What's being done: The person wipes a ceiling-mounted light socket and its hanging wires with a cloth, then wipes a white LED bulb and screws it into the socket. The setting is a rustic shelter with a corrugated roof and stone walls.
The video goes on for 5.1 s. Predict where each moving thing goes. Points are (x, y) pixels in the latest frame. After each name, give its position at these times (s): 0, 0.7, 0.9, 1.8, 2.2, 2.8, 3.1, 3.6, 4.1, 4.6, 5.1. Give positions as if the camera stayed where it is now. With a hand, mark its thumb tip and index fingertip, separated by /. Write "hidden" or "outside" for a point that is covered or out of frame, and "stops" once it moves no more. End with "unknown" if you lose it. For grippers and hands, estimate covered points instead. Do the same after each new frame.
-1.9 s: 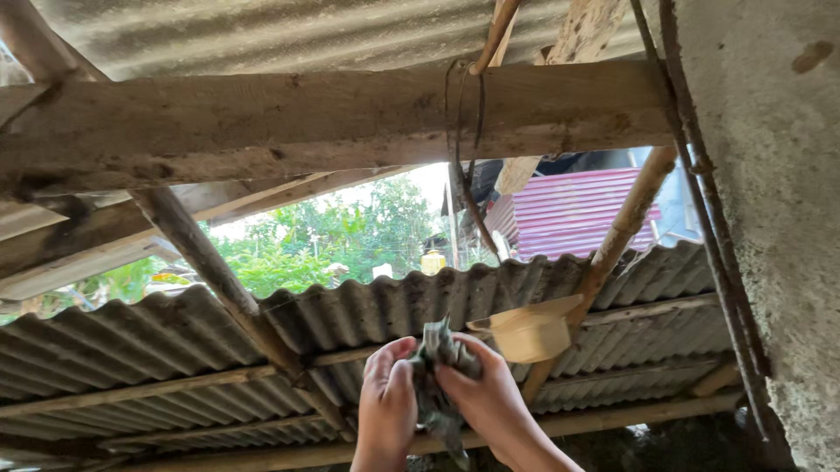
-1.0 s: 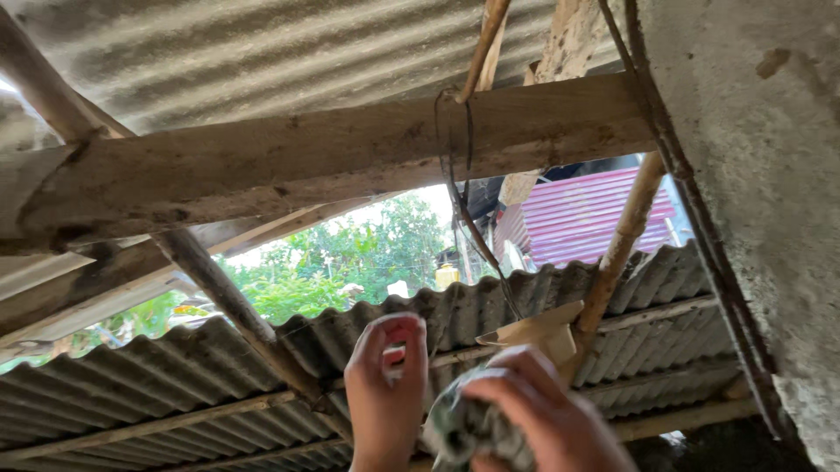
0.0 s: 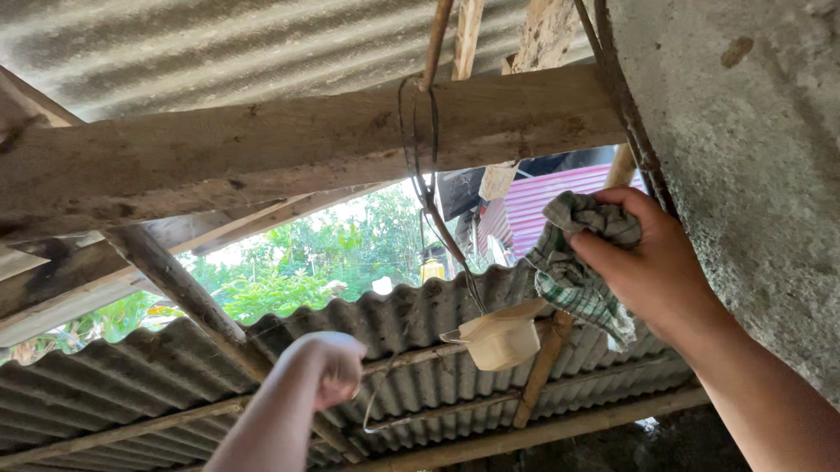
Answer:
green checked cloth: (580, 256) (565, 248) (566, 260) (500, 242) (479, 227) (378, 275) (385, 293) (378, 318) (342, 344) (344, 343) (369, 292)
left hand: (382, 339)/(392, 350) (440, 226)/(421, 210) (436, 221)/(424, 219) (427, 237)/(424, 216) (469, 241)/(478, 180) (386, 281)/(359, 251) (390, 301)/(365, 272) (381, 319)/(358, 290) (341, 344)/(337, 322) (340, 337)/(340, 315) (369, 285)/(353, 270)
right hand: (573, 240)/(585, 210) (555, 224)/(565, 199) (556, 238)/(566, 212) (511, 223)/(522, 206) (490, 188)/(482, 203) (518, 156)/(514, 169) (519, 170)/(513, 178) (505, 304)/(503, 305) (522, 337)/(526, 335) (496, 285)/(501, 279) (447, 206)/(447, 213)

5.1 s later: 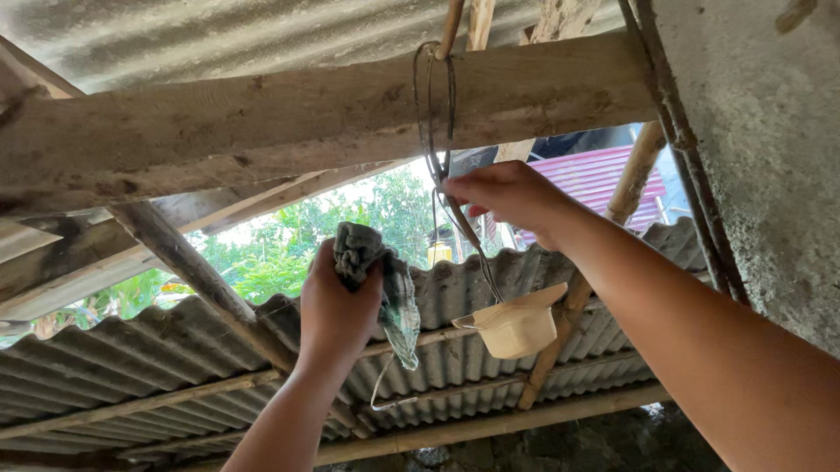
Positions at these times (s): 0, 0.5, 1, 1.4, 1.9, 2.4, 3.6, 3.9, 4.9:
green checked cloth: (374, 275) (379, 236) (459, 118) (481, 207) (481, 226) (456, 213) (455, 209) (459, 204) (498, 238)
thin hooked wire: (391, 361) (391, 361) (391, 361) (422, 227) (427, 221) (427, 223) (431, 221) (427, 222) (421, 220)
left hand: (374, 267)/(358, 253) (379, 228)/(354, 212) (412, 208)/(400, 194) (426, 236)/(428, 214) (425, 234)/(430, 216) (427, 236)/(430, 218) (428, 232)/(430, 215) (426, 233)/(429, 214) (423, 232)/(423, 216)
right hand: (454, 189)/(454, 196) (452, 218)/(451, 183) (464, 150)/(465, 88) (486, 217)/(467, 188) (508, 226)/(475, 216) (484, 228)/(443, 212) (474, 224)/(446, 236) (465, 207)/(433, 209) (472, 220)/(460, 208)

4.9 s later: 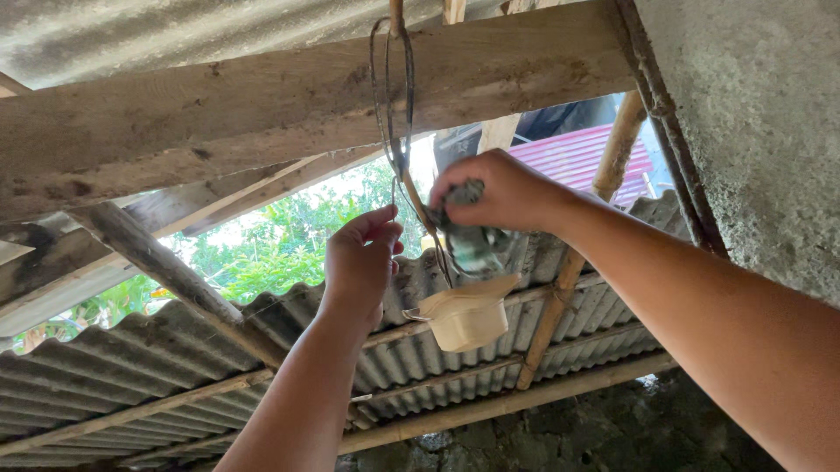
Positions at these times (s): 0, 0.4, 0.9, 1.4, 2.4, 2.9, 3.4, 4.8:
green checked cloth: (472, 229) (458, 230) (452, 209) (454, 226) (490, 188) (410, 226) (448, 214) (449, 259)
thin hooked wire: (394, 216) (391, 216) (393, 217) (392, 216) (389, 197) (383, 217) (377, 213) (386, 214)
left hand: (398, 229)/(397, 212) (394, 228)/(394, 211) (397, 231)/(396, 213) (396, 229)/(396, 212) (394, 229)/(391, 218) (387, 230)/(389, 221) (376, 232)/(380, 216) (373, 232)/(365, 214)
right hand: (444, 213)/(432, 202) (432, 214)/(421, 204) (422, 201)/(412, 194) (413, 223)/(412, 212) (483, 156)/(486, 148) (395, 196)/(403, 195) (434, 175)/(435, 165) (417, 244)/(407, 233)

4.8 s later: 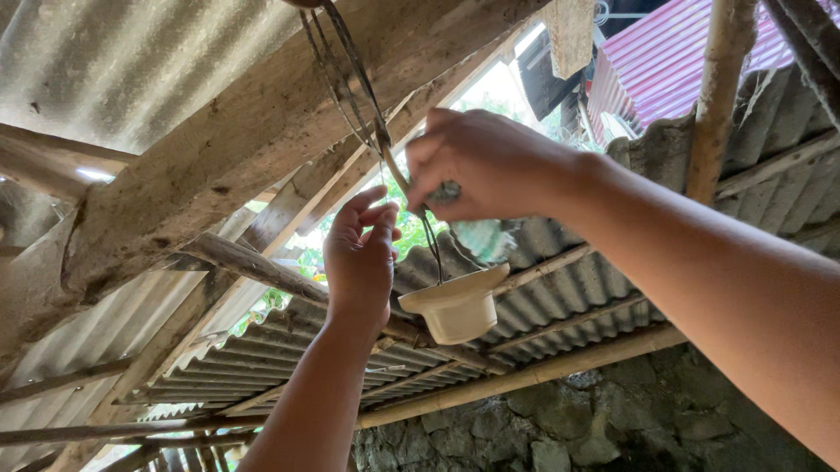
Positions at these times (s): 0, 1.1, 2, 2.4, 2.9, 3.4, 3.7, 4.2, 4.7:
green checked cloth: (472, 226) (381, 139) (387, 185) (431, 219) (433, 211) (401, 208) (422, 209) (390, 225) (356, 363)
beige light socket with cord: (457, 307) (457, 307) (499, 278) (497, 279) (501, 281) (501, 277) (513, 276) (544, 264) (544, 264)
thin hooked wire: (385, 194) (434, 264) stops
left hand: (394, 210)/(386, 192) (348, 192)/(344, 164) (395, 215)/(380, 177) (408, 254)/(429, 211) (419, 244)/(435, 199) (402, 233)/(392, 193) (416, 230)/(401, 196) (395, 230)/(392, 223) (287, 374)/(377, 335)
right hand: (432, 216)/(421, 207) (351, 101)/(374, 87) (418, 158)/(427, 163) (419, 157)/(427, 162) (425, 155)/(428, 161) (420, 154)/(428, 166) (428, 158)/(435, 165) (395, 163)/(386, 123) (338, 435)/(321, 349)

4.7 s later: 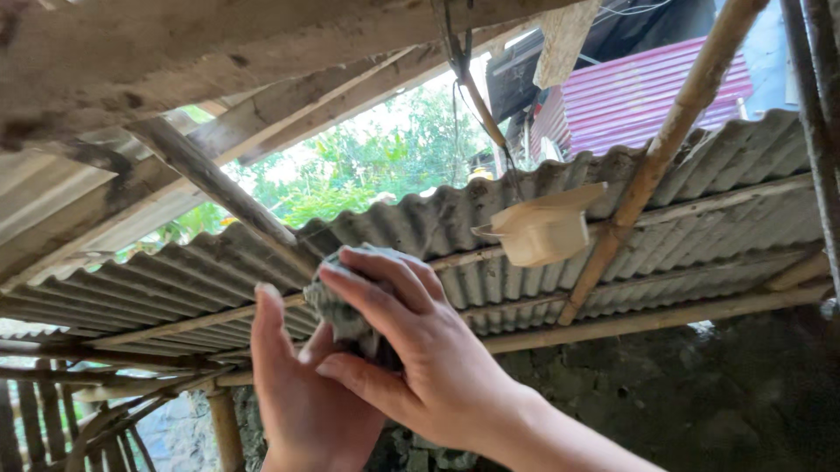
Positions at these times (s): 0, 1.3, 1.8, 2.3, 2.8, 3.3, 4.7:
green checked cloth: (354, 304) (583, 411) (653, 334) (647, 230) (603, 231) (616, 240) (464, 314)
beige light socket with cord: (542, 229) (542, 229) (561, 231) (559, 231) (525, 234) (518, 242) (577, 235)
left hand: (261, 309)/(367, 283) (537, 421)/(538, 394) (541, 248)/(572, 238) (537, 255)/(567, 250) (538, 263)/(566, 253) (535, 272)/(557, 258) (477, 309)/(446, 282)
right hand: (337, 374)/(334, 278) (545, 436)/(555, 424) (653, 322)/(664, 287) (628, 241)/(639, 219) (573, 240)/(577, 209) (597, 270)/(604, 228) (644, 229)/(575, 238)

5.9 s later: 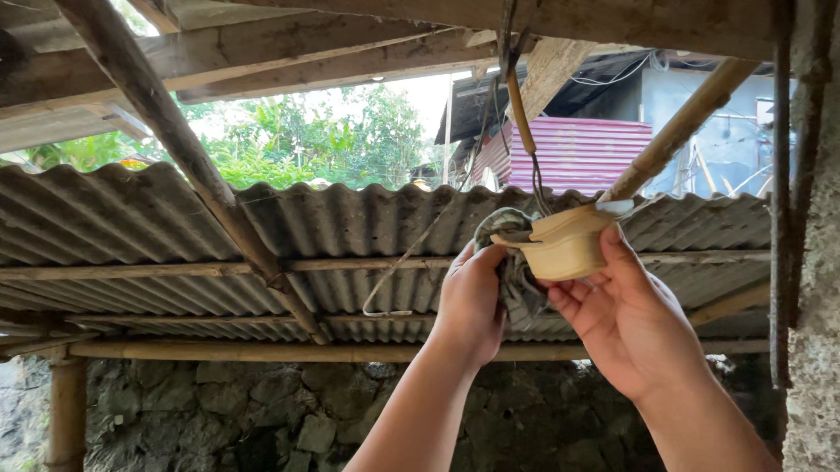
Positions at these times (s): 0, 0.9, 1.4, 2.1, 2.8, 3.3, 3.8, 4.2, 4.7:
green checked cloth: (512, 262) outside outside outside outside outside outside outside outside
beige light socket with cord: (567, 244) (555, 214) hidden hidden hidden hidden hidden hidden hidden
left hand: (505, 244)/(520, 231) outside outside outside outside outside outside outside outside
right hand: (622, 232)/(573, 233) outside outside outside outside outside outside outside outside

